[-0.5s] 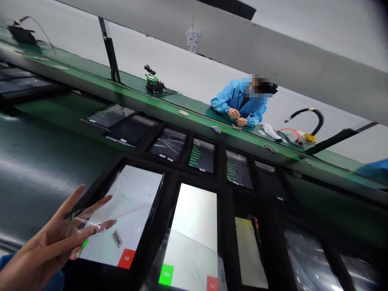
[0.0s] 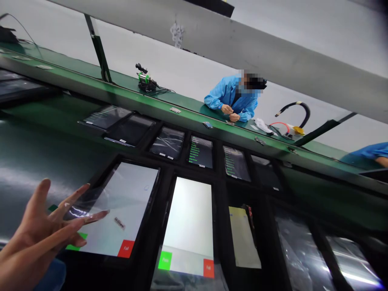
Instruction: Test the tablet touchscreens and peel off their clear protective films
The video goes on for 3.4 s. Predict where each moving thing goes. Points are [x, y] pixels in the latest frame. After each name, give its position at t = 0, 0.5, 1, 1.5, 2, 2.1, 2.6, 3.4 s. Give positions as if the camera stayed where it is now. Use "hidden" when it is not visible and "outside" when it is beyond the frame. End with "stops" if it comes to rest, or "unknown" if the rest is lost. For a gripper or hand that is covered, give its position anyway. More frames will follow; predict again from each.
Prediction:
clear protective film with barcode sticker: hidden [116, 206] [111, 209] [107, 207] [107, 207] [107, 207] [112, 203] [122, 162]

